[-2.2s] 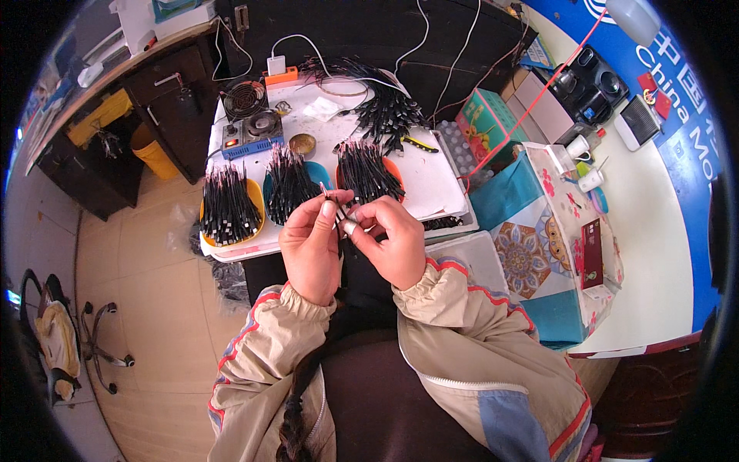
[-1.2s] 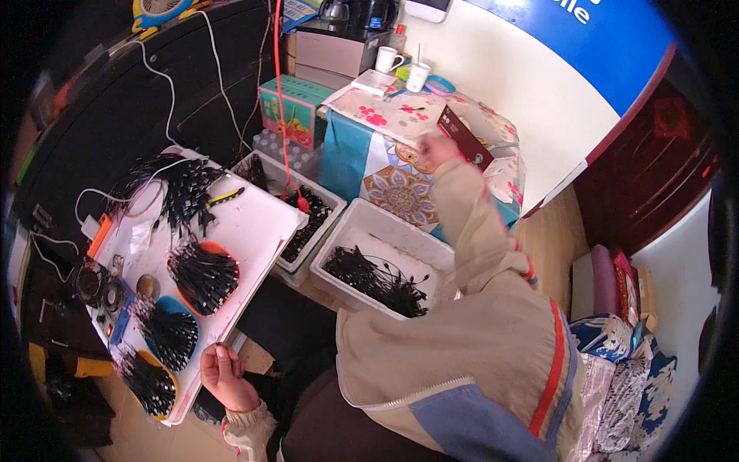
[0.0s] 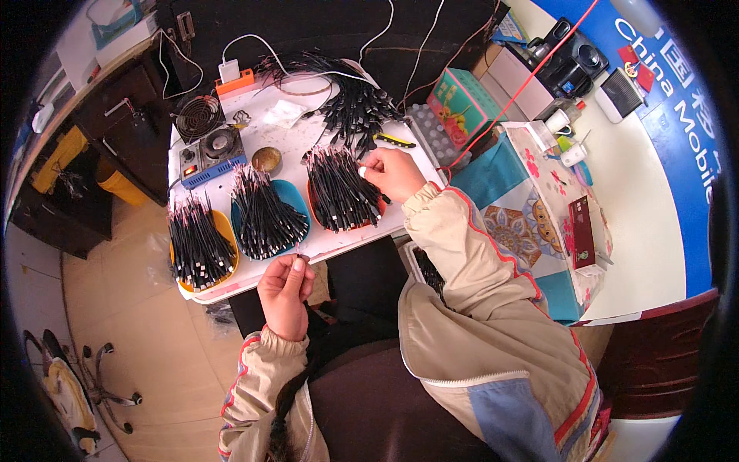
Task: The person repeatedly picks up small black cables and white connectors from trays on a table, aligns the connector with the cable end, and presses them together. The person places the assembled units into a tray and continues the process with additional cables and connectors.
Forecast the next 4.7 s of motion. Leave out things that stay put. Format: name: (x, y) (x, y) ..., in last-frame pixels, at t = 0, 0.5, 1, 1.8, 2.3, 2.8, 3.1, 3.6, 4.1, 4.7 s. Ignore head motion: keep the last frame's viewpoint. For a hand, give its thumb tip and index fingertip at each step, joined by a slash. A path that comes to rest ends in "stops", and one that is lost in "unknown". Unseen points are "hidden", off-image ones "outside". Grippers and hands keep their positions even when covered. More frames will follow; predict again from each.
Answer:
short black cable bundle: (301, 258) (330, 264) (344, 251) (347, 256) (346, 261) (324, 255) (318, 246) (284, 232) (297, 248) (345, 259)
short black cable: (367, 185) (335, 265) (348, 249) (350, 255) (349, 259) (326, 255) (320, 247) (288, 236) (300, 249) (348, 259)
long black USB cable: hidden hidden hidden hidden hidden (357, 132) (398, 126) (302, 286) (323, 321) (346, 263)
left hand: (299, 260)/(305, 262) (319, 245)/(325, 230) (342, 254)/(345, 244) (343, 259)/(352, 253) (343, 267)/(354, 266) (320, 258)/(330, 261) (315, 247)/(328, 250) (272, 205)/(289, 204) (293, 252)/(306, 250) (339, 267)/(336, 260)
right hand: (362, 173)/(369, 171) (343, 254)/(341, 251) (364, 252)/(361, 238) (361, 243)/(353, 236) (351, 247)/(340, 244) (353, 128)/(362, 131) (390, 115)/(397, 117) (372, 316)/(374, 308) (365, 290)/(363, 282) (356, 260)/(359, 251)

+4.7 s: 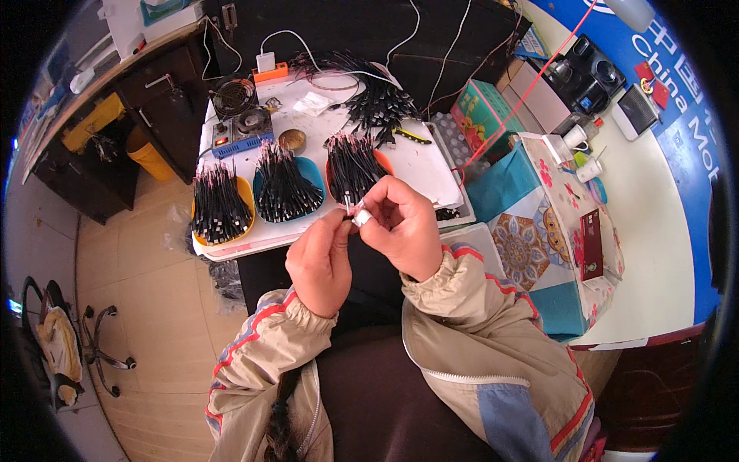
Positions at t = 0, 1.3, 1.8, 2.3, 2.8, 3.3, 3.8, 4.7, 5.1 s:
short black cable bundle: (349, 216) (370, 241) (367, 241) (358, 250) (360, 246) (362, 265) (364, 253) (362, 260) (354, 271)
short black cable: (351, 216) (371, 241) (368, 241) (359, 250) (361, 246) (363, 265) (365, 253) (363, 260) (355, 271)
long black USB cable: (349, 219) (369, 243) (366, 243) (357, 252) (359, 249) (361, 266) (364, 256) (362, 261) (353, 272)
left hand: (342, 222)/(340, 215) (364, 244)/(375, 252) (360, 242)/(371, 246) (354, 255)/(363, 257) (354, 253)/(363, 256) (355, 267)/(364, 273) (351, 267)/(358, 252) (358, 268)/(362, 264) (347, 273)/(357, 274)
right hand: (358, 218)/(362, 211) (376, 225)/(371, 223) (370, 229)/(356, 222) (363, 237)/(358, 222) (368, 227)/(372, 232) (377, 266)/(376, 250) (378, 254)/(375, 249) (381, 262)/(378, 248) (373, 270)/(370, 248)

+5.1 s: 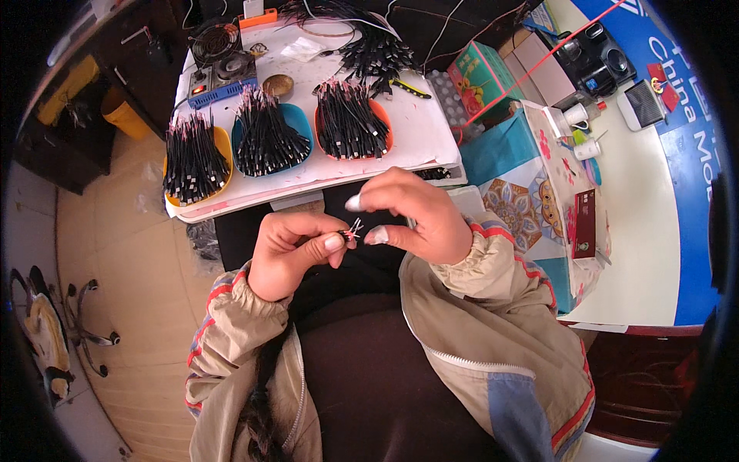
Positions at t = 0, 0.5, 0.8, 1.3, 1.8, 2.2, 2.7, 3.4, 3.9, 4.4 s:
short black cable bundle: (348, 234) (330, 234) (347, 248) (347, 241) (354, 237) (345, 237) (349, 245) (346, 239) (274, 86) (279, 90)
short black cable: (349, 234) (331, 234) (348, 247) (348, 241) (355, 237) (346, 237) (350, 245) (347, 239) hidden hidden
long black USB cable: (346, 236) (329, 235) (346, 249) (346, 242) (353, 238) (344, 239) (347, 247) (334, 240) (263, 219) (220, 206)
left hand: (339, 237)/(351, 238) (320, 233)/(330, 230) (340, 252)/(346, 246) (337, 241)/(342, 234) (344, 238)/(345, 228) (335, 237)/(347, 232) (337, 244)/(352, 238) (341, 246)/(346, 241) (258, 101)/(264, 88) (277, 91)/(271, 92)
right hand: (370, 234)/(368, 209) (398, 182)/(403, 176) (371, 249)/(369, 227) (365, 233)/(361, 221) (361, 229)/(352, 237) (363, 237)/(363, 222) (364, 246)/(365, 233) (359, 244)/(363, 232) (333, 218)/(327, 214) (324, 220)/(317, 218)

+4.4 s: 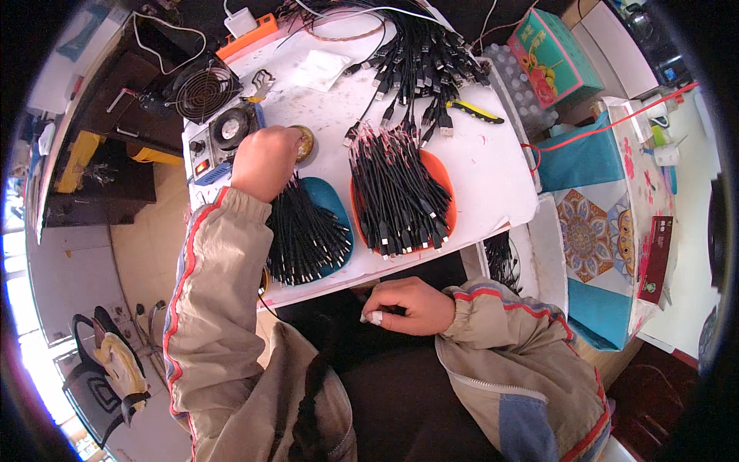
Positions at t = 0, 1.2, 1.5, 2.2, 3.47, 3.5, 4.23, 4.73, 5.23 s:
short black cable bundle: (300, 141) (228, 134) (219, 136) (222, 128) (490, 370) (491, 371) (653, 292) (497, 259) hidden
short black cable: hidden hidden hidden hidden (491, 371) (492, 371) (654, 293) hidden hidden
long black USB cable: (266, 305) (265, 301) (260, 304) (262, 306) (479, 340) (479, 339) (599, 326) (499, 276) (500, 276)
left hand: (296, 144)/(291, 145) (226, 142)/(220, 140) (216, 140)/(213, 138) (219, 132)/(216, 129) (469, 377)/(473, 372) (469, 378)/(474, 374) (393, 319)/(392, 290) (346, 303)/(349, 289) (224, 239)/(218, 239)
right hand: (376, 320)/(369, 315) (373, 320)/(369, 313) (372, 316)/(370, 309) (375, 314)/(373, 308) (414, 350)/(399, 338) (413, 350)/(398, 337) (625, 315)/(612, 306) (494, 263)/(500, 259) (494, 266)/(495, 275)

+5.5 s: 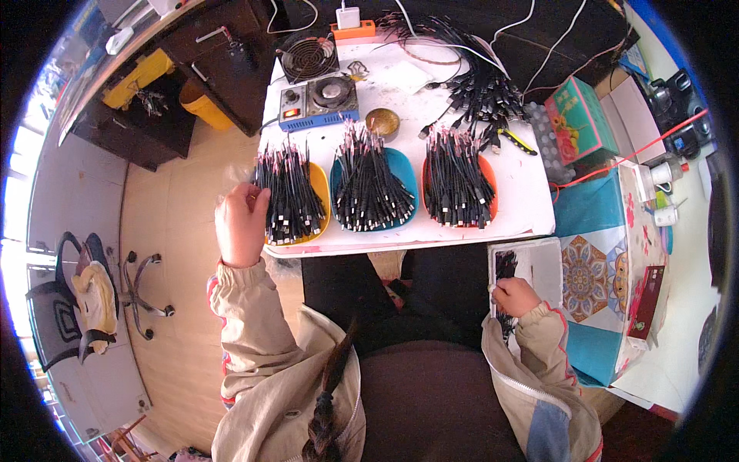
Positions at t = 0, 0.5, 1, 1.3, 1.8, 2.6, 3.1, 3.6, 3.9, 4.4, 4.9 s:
short black cable: hidden (288, 173) (244, 180) (301, 230) (351, 241) (343, 238) (380, 246) (418, 248) (431, 263) (438, 274) (437, 269)
short black cable: hidden hidden hidden hidden (385, 176) (381, 158) (389, 219) (422, 249) (434, 264) (440, 274) (440, 270)
left hand: (267, 190)/(259, 196) (298, 175)/(288, 177) (256, 171)/(254, 168) (296, 202)/(302, 199) (343, 199)/(353, 199) (335, 198)/(343, 199) (367, 211)/(376, 208) (415, 250)/(418, 246) (427, 265)/(430, 265) (429, 275)/(439, 280) (432, 277)/(440, 269)
right hand: (492, 289)/(497, 300) (437, 280)/(448, 283) (385, 171)/(399, 175) (385, 173)/(397, 172) (387, 172)/(397, 170) (383, 159)/(393, 150) (401, 245)/(408, 236) (452, 266)/(461, 247) (451, 257)/(446, 248) (455, 261)/(442, 252) (444, 251)/(433, 252)

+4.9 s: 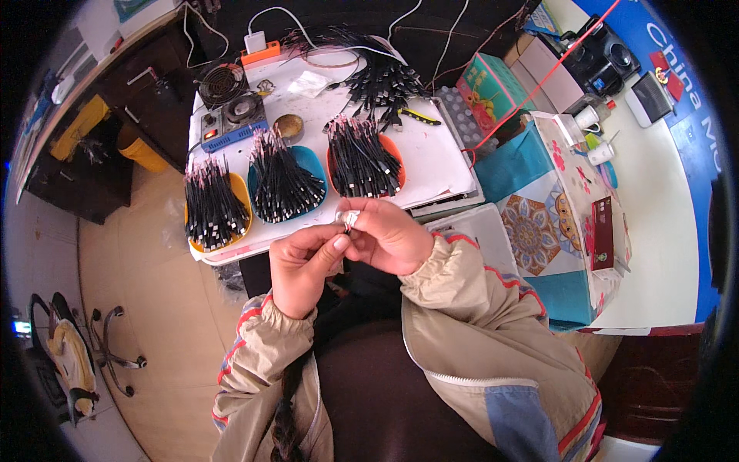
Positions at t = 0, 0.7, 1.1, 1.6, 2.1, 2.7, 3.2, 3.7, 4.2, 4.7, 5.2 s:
short black cable: (346, 232) (318, 207) (332, 201) (356, 214) (359, 216) (364, 223) (346, 215) (349, 193) (322, 240) (325, 245) (345, 216)
short black cable: (349, 232) (320, 207) (334, 203) (359, 214) (362, 217) (366, 224) (348, 216) (353, 195) (325, 241) (328, 246) (347, 215)
short black cable: hidden (370, 161) (339, 207) (361, 215) (364, 218) (367, 225) (350, 217) (357, 197) (327, 242) (329, 249) (349, 217)
long black USB cable: hidden hidden hidden hidden hidden hidden (379, 108) (379, 244) (335, 231) (338, 240) (349, 221)
left hand: (342, 240)/(349, 232) (316, 212)/(326, 209) (322, 182)/(333, 181) (347, 214)/(359, 214) (357, 220)/(359, 214) (361, 227)/(370, 229) (343, 220)/(352, 222) (344, 152)/(357, 156) (319, 247)/(330, 243) (319, 222)/(334, 216) (344, 222)/(348, 211)
right hand: (348, 214)/(339, 218) (366, 155)/(375, 157) (351, 234)/(357, 230) (375, 211)/(373, 193) (376, 212)/(377, 207) (372, 204)/(360, 204) (377, 104)/(387, 105) (381, 238)/(389, 230) (347, 226)/(339, 221) (359, 214)/(355, 201) (366, 213)/(366, 203)

